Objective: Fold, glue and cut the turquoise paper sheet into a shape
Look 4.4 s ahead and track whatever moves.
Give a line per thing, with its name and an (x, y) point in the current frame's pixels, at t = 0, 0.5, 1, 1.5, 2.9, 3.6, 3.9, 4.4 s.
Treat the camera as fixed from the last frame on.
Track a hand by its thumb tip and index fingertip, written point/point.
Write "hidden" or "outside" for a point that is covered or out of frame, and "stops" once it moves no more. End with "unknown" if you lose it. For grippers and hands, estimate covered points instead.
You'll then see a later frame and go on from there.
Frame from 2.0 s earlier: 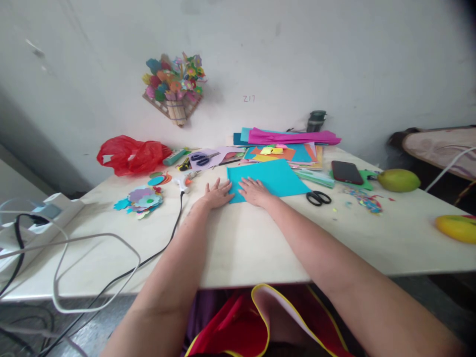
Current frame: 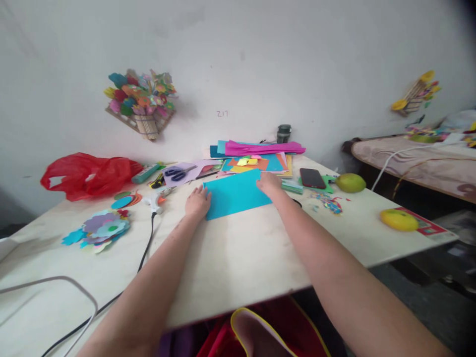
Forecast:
turquoise paper sheet: (238, 192) (238, 192) (221, 196) stops
left hand: (211, 194)/(208, 190) (206, 194)/(198, 196) (190, 199)/(184, 194) (197, 192)/(189, 187) (215, 197)/(211, 195) (214, 197)/(211, 195) (216, 197)/(212, 195) (253, 185)/(252, 189)
right hand: (258, 180)/(261, 179) (238, 195)/(242, 187) (230, 189)/(231, 187) (285, 182)/(283, 180) (284, 182)/(283, 184) (285, 183)/(288, 186) (291, 183)/(293, 185) (300, 185)/(302, 185)

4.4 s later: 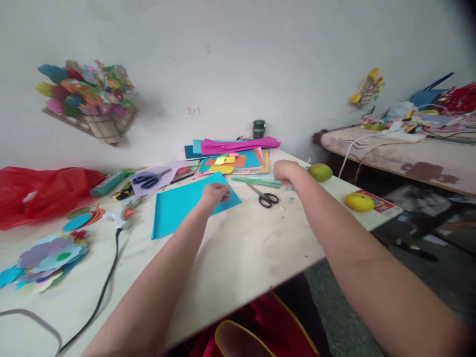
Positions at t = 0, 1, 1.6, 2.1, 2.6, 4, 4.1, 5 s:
bunch of pastel paper straws: (256, 181) (256, 181) (251, 179) (248, 177) (253, 168) (248, 172) (248, 172) (239, 172)
light blue paper straw: hidden (248, 176) (241, 185) (241, 186) (240, 186) (241, 186) (241, 187) (236, 182)
left hand: (230, 185)/(229, 189) (230, 168)/(230, 172) (234, 179)/(234, 181) (235, 179)/(235, 182) (234, 179)/(236, 181) (236, 179)/(236, 182) (236, 179)/(236, 182) (234, 178)/(231, 179)
right hand: (276, 180)/(278, 180) (263, 175)/(266, 180) (269, 185)/(266, 182) (265, 180)/(261, 176) (264, 176)/(264, 174) (259, 179)/(258, 175) unknown

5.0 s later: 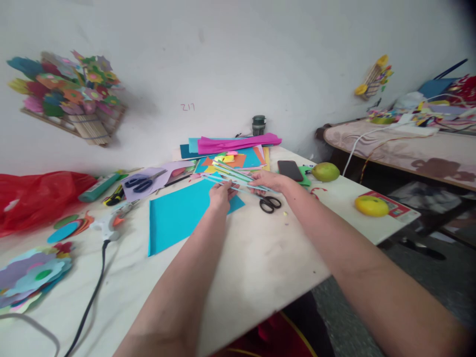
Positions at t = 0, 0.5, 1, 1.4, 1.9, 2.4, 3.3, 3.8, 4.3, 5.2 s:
turquoise paper sheet: (190, 210) (190, 210) (190, 210) (190, 210) (187, 213) (193, 208) (181, 212) (186, 208) (171, 199) (170, 202)
bunch of pastel paper straws: (237, 176) (233, 176) (255, 179) (254, 182) (261, 196) stops
left hand: (232, 180)/(229, 182) (230, 179)/(229, 180) (230, 184)/(229, 185) (178, 200)/(182, 194) (165, 216)/(168, 206) (168, 209)/(165, 201) (172, 215)/(171, 206) (178, 215)/(178, 209) (189, 208)/(177, 203) (186, 211)/(183, 202)
right hand: (248, 186)/(249, 186) (243, 189)/(244, 188) (265, 185)/(265, 184) (265, 185)/(269, 183) (236, 180)/(231, 179) (185, 217)/(192, 204) (209, 192)/(214, 195) (226, 194)/(232, 185) unknown

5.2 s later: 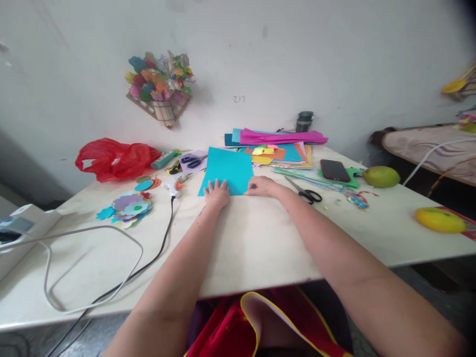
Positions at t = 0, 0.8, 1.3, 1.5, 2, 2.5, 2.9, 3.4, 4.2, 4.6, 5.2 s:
left hand: (229, 188)/(225, 181) (230, 191)/(236, 189) (230, 192)/(239, 190) (234, 195)/(241, 192) (238, 193)/(241, 191) (238, 193)/(239, 191) (237, 192)/(239, 191) (236, 192)/(239, 191) (236, 192)/(237, 191) stops
right hand: (246, 193)/(250, 192) (256, 190)/(251, 190) (257, 190)/(252, 193) (257, 190)/(254, 193) (256, 188)/(256, 191) (256, 187)/(254, 191) (249, 189)/(249, 191) (248, 189)/(248, 191) (244, 189)/(243, 191) stops

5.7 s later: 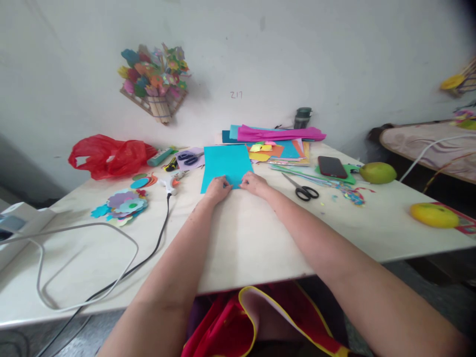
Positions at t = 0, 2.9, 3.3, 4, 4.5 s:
left hand: (232, 186)/(231, 189) (243, 184)/(232, 181) (245, 183)/(232, 177) (245, 184)/(231, 173) (226, 176)/(220, 176)

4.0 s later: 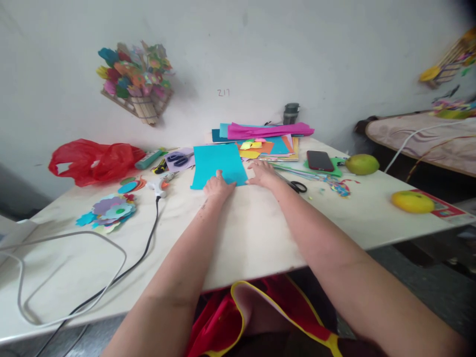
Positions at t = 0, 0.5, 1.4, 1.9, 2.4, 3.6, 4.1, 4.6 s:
left hand: (236, 182)/(221, 172) (215, 175)/(210, 176) (211, 192)/(205, 195) (210, 193)/(204, 197) (208, 193)/(204, 196) (205, 188)/(198, 182) (215, 191)/(203, 180) (200, 187)/(192, 190)
right hand: (245, 180)/(247, 169) (234, 182)/(235, 181) (224, 188)/(228, 188) (223, 188)/(228, 188) (224, 189)/(227, 184) (222, 187)/(224, 177) unknown

